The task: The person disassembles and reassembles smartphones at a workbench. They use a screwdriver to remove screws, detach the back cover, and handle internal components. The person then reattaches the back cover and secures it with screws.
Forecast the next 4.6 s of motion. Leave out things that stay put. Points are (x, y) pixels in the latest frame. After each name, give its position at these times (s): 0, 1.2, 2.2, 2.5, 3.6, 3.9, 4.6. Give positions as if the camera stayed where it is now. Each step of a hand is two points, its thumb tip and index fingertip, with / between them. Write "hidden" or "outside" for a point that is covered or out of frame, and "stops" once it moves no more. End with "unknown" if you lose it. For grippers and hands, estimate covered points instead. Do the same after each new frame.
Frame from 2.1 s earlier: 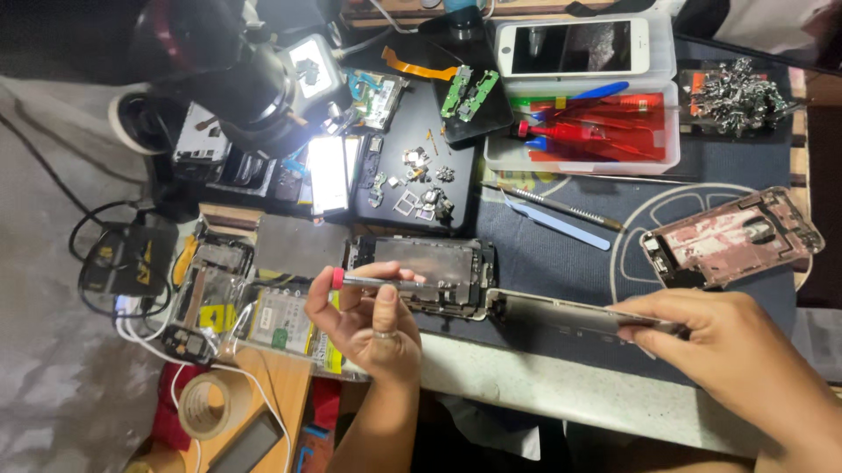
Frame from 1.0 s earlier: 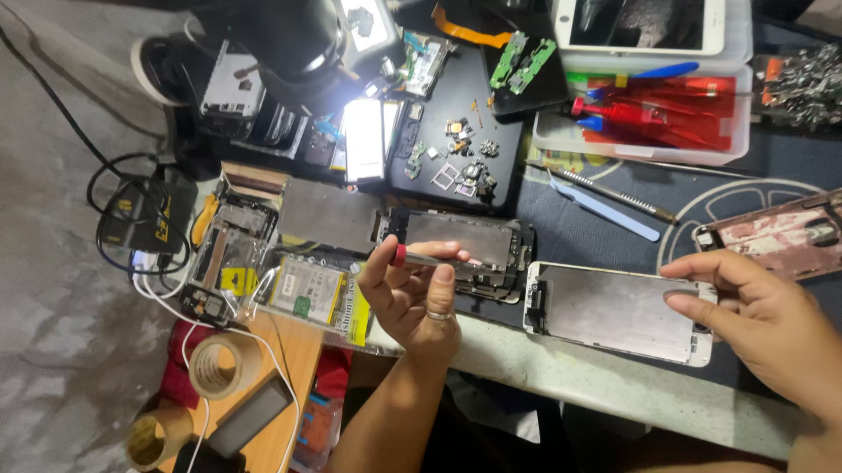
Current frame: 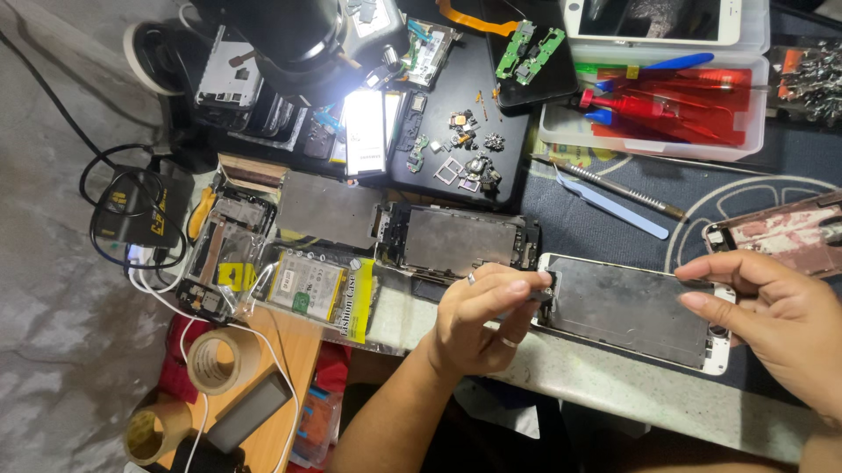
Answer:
red-capped metal precision screwdriver: (529, 289) (521, 284) (477, 277) (478, 274) (468, 263) (540, 279) (573, 282)
white phone screen assembly with metal backplate: (633, 313) (630, 314) (618, 307) (628, 312) (621, 305) (611, 303) (617, 307)
left hand: (533, 300)/(518, 286) (511, 282)/(503, 272) (480, 282)/(438, 262) (480, 276)/(436, 254) (463, 272)/(406, 245) (537, 289)/(510, 260) (562, 284)/(552, 265)
right hand: (691, 303)/(682, 277) (687, 304)/(680, 284) (663, 375)/(667, 274) (667, 367)/(661, 277) (650, 329)/(629, 292) (650, 336)/(629, 298) (652, 339)/(626, 299)

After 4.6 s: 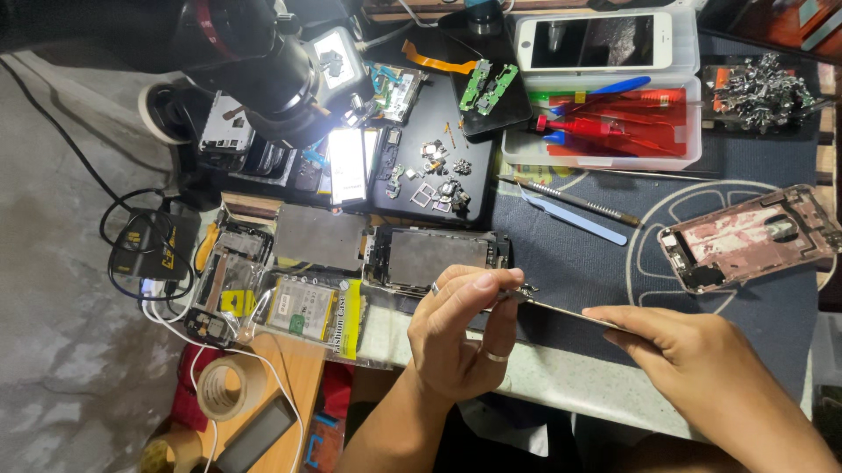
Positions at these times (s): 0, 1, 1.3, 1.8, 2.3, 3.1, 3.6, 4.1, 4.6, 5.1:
red-capped metal precision screwdriver: (510, 292) hidden hidden (531, 279) hidden hidden hidden (531, 303) (525, 300) (522, 301)
left hand: (509, 295)/(483, 277) (517, 297)/(536, 272) (523, 287)/(521, 259) (544, 297)/(546, 266) (547, 288)/(532, 261) (540, 296)/(549, 266) (539, 298)/(552, 267) (547, 301)/(551, 273) (555, 291)/(549, 257) (546, 294)/(549, 260)

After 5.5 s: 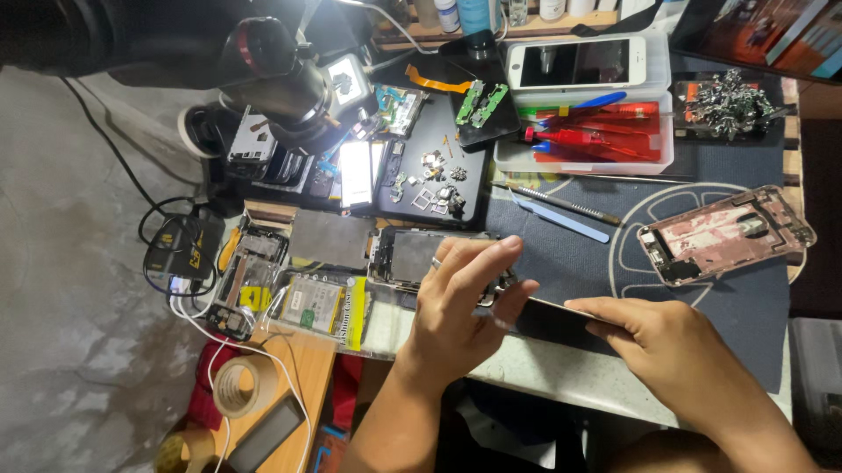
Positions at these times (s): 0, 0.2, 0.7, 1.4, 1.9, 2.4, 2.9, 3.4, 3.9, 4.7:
red-capped metal precision screwdriver: (500, 280) (500, 280) (505, 274) (481, 260) (487, 264) (476, 260) (507, 265) (518, 272) (529, 279) (550, 298)
left hand: (520, 282)/(510, 244) (523, 286)/(507, 246) (501, 288)/(506, 246) (499, 262)/(456, 225) (509, 264)/(473, 230) (498, 265)/(445, 228) (516, 265)/(461, 229) (528, 272)/(470, 236) (540, 277)/(482, 242) (549, 307)/(499, 267)
right hand: (594, 331)/(571, 297) (593, 332)/(569, 296) (593, 332)/(570, 296) (593, 330)/(569, 294) (592, 331)/(569, 295) (593, 330)/(572, 297) (577, 317)/(578, 295) (585, 298)/(579, 292) (580, 323)/(572, 286) (643, 347)/(607, 307)

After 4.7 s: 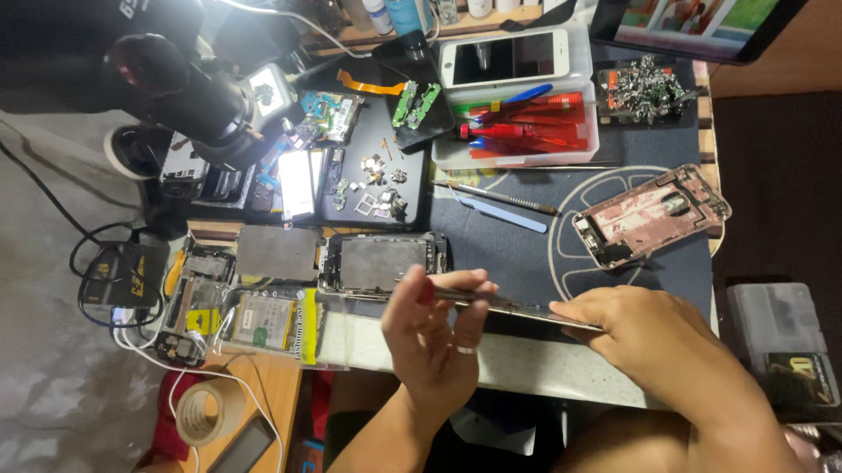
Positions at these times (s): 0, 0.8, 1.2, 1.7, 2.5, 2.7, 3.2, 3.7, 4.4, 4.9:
red-capped metal precision screwdriver: (478, 298) (568, 317) (574, 319) (579, 321) (606, 314) (614, 307) (610, 298) (597, 293) hidden hidden
white phone screen assembly with metal backplate: (529, 314) (521, 315) (520, 318) (475, 308) (466, 304) (470, 304) (463, 301) stops
left hand: (481, 306)/(421, 272) (565, 325)/(557, 300) (570, 328)/(566, 300) (572, 351)/(609, 314) (604, 337)/(652, 305) (602, 339)/(651, 304) (617, 341)/(657, 295) (603, 332)/(636, 282) (596, 328)/(637, 278) (591, 330)/(624, 287)
right hand: (586, 335)/(551, 298) (571, 331)/(562, 323) (572, 331)/(560, 321) (569, 325)/(568, 315) (579, 322)/(574, 312) (581, 312)/(569, 299) (574, 329)/(571, 323) stops

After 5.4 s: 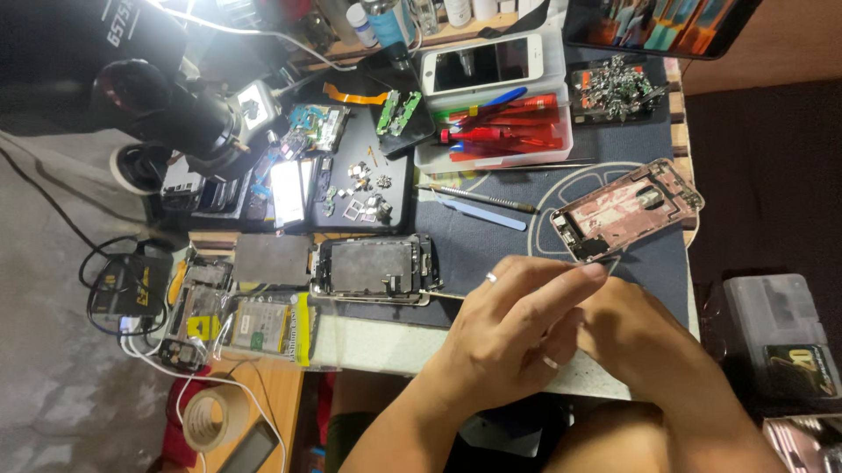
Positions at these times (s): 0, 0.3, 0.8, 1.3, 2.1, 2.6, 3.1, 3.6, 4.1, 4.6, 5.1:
red-capped metal precision screwdriver: hidden (538, 294) (488, 265) (507, 271) (509, 275) (510, 276) (499, 270) (494, 266) (494, 268) (491, 272) (378, 283)
white phone screen assembly with metal backplate: (450, 296) (511, 307) (509, 307) (510, 304) (515, 305) (515, 303) (509, 302) (505, 301) (508, 303) (503, 308) (489, 319)
left hand: (569, 316)/(590, 266) (568, 296)/(545, 253) (491, 262)/(436, 217) (509, 269)/(465, 223) (509, 272)/(465, 226) (512, 274)/(466, 228) (499, 267)/(451, 224) (496, 264)/(445, 224) (493, 268)/(445, 226) (493, 271)/(446, 227) (378, 286)/(333, 263)
right hand: (560, 320)/(561, 315) (560, 330)/(550, 318) (563, 326)/(536, 290) (559, 316)/(563, 309) (555, 320)/(563, 312) (560, 316)/(562, 309) (566, 306)/(563, 297) (562, 308)/(560, 301) (567, 285)/(569, 278) (559, 304)/(548, 280) (556, 342)/(570, 335)

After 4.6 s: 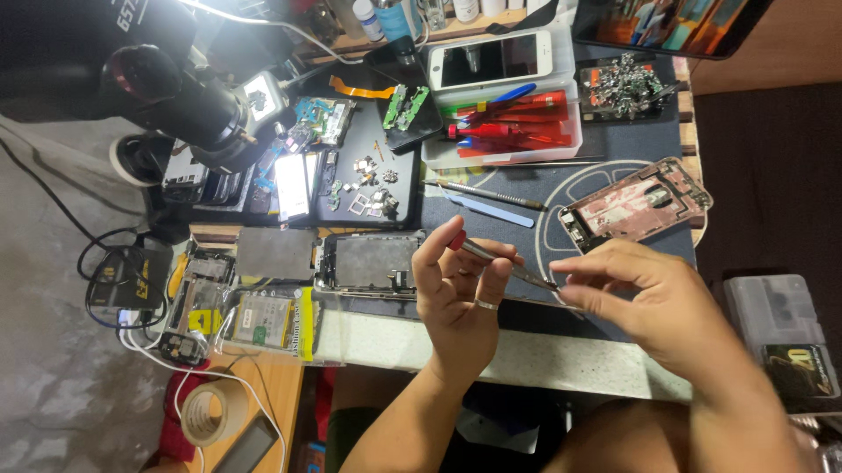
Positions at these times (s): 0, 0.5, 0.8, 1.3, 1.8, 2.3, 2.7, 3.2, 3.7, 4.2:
red-capped metal precision screwdriver: (505, 264) (387, 276) (417, 278) (472, 238) (476, 216) (469, 224) stops
white phone screen assembly with metal backplate: (516, 301) (500, 313) (497, 318) (503, 333) (491, 321) (491, 321) (491, 321) (491, 321) (506, 324) (508, 331)
left hand: (504, 264)/(457, 219) (385, 279)/(339, 256) (411, 292)/(385, 274) (468, 241)/(475, 228) (454, 229)/(455, 216) (419, 339)/(415, 322) (419, 336)/(414, 321) (422, 327)/(419, 316) (423, 324)/(419, 314) (434, 297)/(430, 282)
right hand: (568, 298)/(557, 274) (565, 336)/(578, 329) (563, 346)/(582, 338) (556, 369)/(563, 363) (583, 300)/(579, 298) (604, 291)/(606, 283) (618, 295)/(622, 283) (616, 307)/(624, 287) (551, 357)/(554, 311) (554, 379)/(550, 297)

